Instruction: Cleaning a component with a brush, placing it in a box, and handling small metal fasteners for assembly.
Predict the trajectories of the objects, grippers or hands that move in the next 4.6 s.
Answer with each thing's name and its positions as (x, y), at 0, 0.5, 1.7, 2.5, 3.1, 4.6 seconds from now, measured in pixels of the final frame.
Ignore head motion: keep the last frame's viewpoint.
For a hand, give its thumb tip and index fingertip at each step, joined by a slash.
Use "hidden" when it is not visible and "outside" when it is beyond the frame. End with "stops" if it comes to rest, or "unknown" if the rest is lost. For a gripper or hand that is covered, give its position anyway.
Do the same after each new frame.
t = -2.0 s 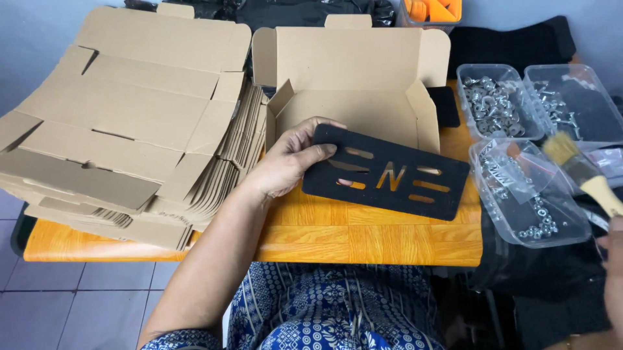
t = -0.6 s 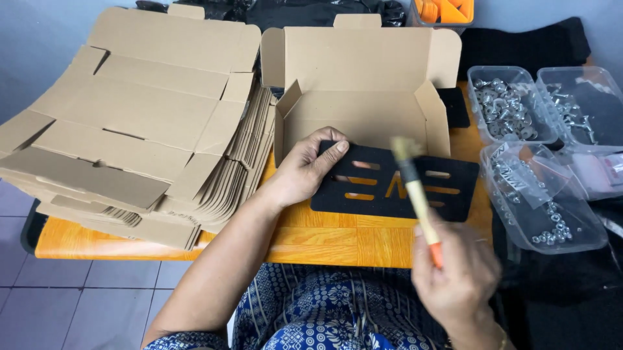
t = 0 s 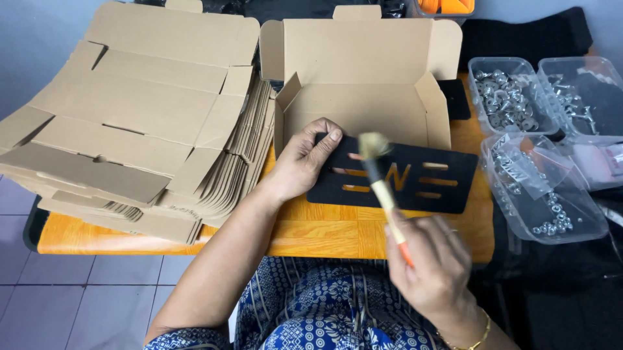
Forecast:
paintbrush with orange-tipped handle: (386, 197) (460, 194) (455, 216) (417, 234) (442, 207) (380, 214)
left hand: (338, 135)/(344, 142) (340, 139)/(344, 145) (335, 135)/(335, 141) (333, 138)/(334, 143) (331, 137)/(335, 145) (315, 123)/(326, 133)
right hand: (392, 227)/(396, 212) (463, 221)/(471, 213) (464, 240)/(466, 229) (437, 260)/(442, 248) (458, 235)/(464, 229) (389, 245)/(392, 231)

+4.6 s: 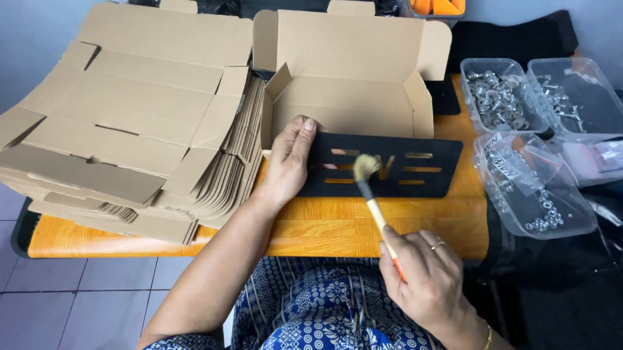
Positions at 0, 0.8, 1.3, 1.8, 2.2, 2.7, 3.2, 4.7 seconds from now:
black plate with N cutout: (382, 166) (379, 167) (378, 165) (381, 166) (380, 166) (377, 150) (379, 116) (334, 136)
paintbrush with orange-tipped handle: (377, 212) (456, 215) (405, 243) (386, 251) (565, 195) (538, 182) stops
left hand: (311, 123)/(322, 133) (313, 125)/(322, 135) (314, 125)/(321, 135) (316, 125)/(325, 135) (308, 123)/(319, 132) (292, 104)/(304, 115) (286, 55)/(296, 73) (339, 191)/(328, 116)
right hand: (385, 242)/(389, 228) (474, 240)/(481, 235) (425, 268)/(425, 252) (405, 273)/(404, 259) (591, 229)/(604, 213) (521, 209)/(587, 165) (448, 165)/(482, 73) (378, 134)/(388, 100)

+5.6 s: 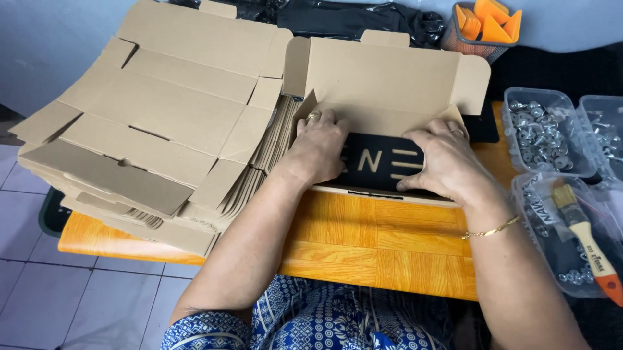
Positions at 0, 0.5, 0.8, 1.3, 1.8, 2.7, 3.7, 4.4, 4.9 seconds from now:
black plate with N cutout: (370, 161) (377, 163) (388, 137) (399, 113) (389, 150) (375, 174) (380, 188) stops
open cardboard box: (384, 118) (384, 118) (384, 118) (384, 118) (384, 118) (384, 118) (382, 160) (378, 150) (379, 147)
left hand: (339, 168)/(344, 132) (332, 160)/(347, 130) (332, 133)/(338, 134) (353, 126)/(351, 125) (343, 131)/(345, 112) (354, 168)/(339, 160) (346, 137)/(341, 110) (297, 115)/(270, 74) (312, 109)/(290, 74)
right hand: (397, 190)/(403, 135) (420, 169)/(430, 149) (444, 157)/(452, 150) (453, 149)/(456, 164) (439, 151)/(456, 129) (416, 165)/(415, 159) (469, 154)/(495, 129) (463, 153)/(478, 117) (455, 155)/(478, 123)

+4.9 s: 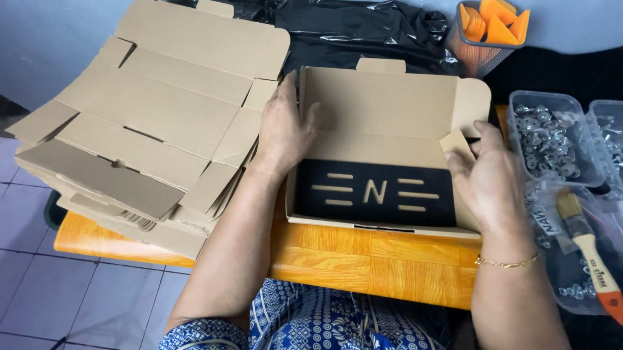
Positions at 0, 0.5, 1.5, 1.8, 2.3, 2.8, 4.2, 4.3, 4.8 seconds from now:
black felt pad: (492, 127) (492, 127) (492, 127) (492, 127) (486, 119) (484, 122) (502, 81) stops
left hand: (312, 110)/(289, 75) (296, 131)/(280, 77) (384, 158)/(380, 124) (392, 232)/(387, 163) (383, 237)/(366, 186) (382, 237)/(369, 184) (386, 235)/(374, 181) (385, 234)/(374, 179) (384, 235)/(371, 184)
right hand: (456, 156)/(480, 124) (402, 194)/(393, 169) (559, 122)/(569, 106) (516, 133)/(507, 123) (486, 135)/(485, 121) (485, 127)/(477, 112) (489, 91)/(514, 74) (484, 95)/(506, 77) (498, 95)/(513, 81)

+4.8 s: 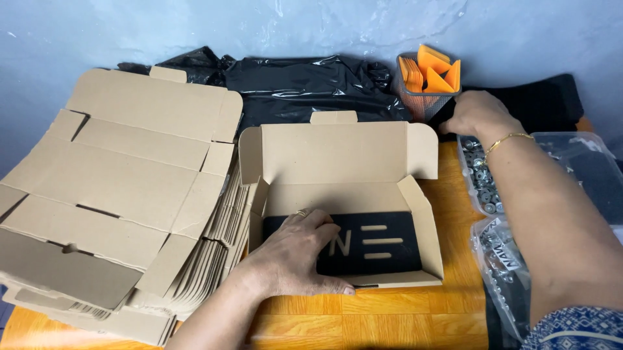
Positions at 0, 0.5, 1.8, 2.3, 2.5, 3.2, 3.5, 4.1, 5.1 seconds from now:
black felt pad: (445, 122) (477, 91) (412, 225) (372, 225) (346, 227) (340, 244) (339, 249) (347, 247) (348, 246)
left hand: (348, 297)/(333, 239) (349, 298)/(334, 238) (341, 217)/(331, 206) (305, 217)/(294, 185) (279, 221)/(271, 184) (279, 249)/(280, 240) (276, 249)/(287, 206) (282, 243)/(294, 224) (307, 238)/(299, 211)
right hand: (447, 132)/(459, 118) (496, 92)/(501, 95) (357, 238)/(362, 236) (366, 247)/(364, 222) (382, 246)/(380, 235) (399, 266)/(404, 263) (392, 268)/(393, 267) (393, 236)/(392, 217) (395, 237)/(405, 238)

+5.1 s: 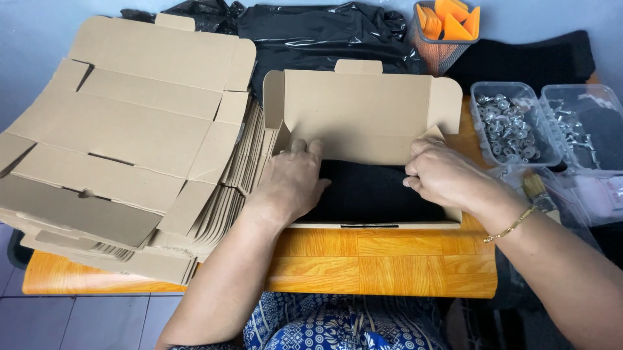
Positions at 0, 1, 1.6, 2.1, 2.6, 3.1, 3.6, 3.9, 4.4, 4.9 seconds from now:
paintbrush with orange-tipped handle: (551, 216) (551, 216) (562, 222) (562, 219) (573, 213) (434, 181) (477, 177) (410, 178) (397, 175) (403, 180)
left hand: (322, 184)/(314, 159) (347, 205)/(352, 177) (350, 203)/(347, 156) (355, 209)/(355, 156) stops
right hand: (407, 185)/(417, 186) (408, 193)/(408, 192) (537, 207)/(538, 197) (568, 216)/(567, 212) (595, 236)/(601, 242) (449, 198)/(451, 176) (486, 185)/(490, 171) (428, 183)/(430, 176) (409, 182)/(410, 176) (412, 184)/(414, 186)

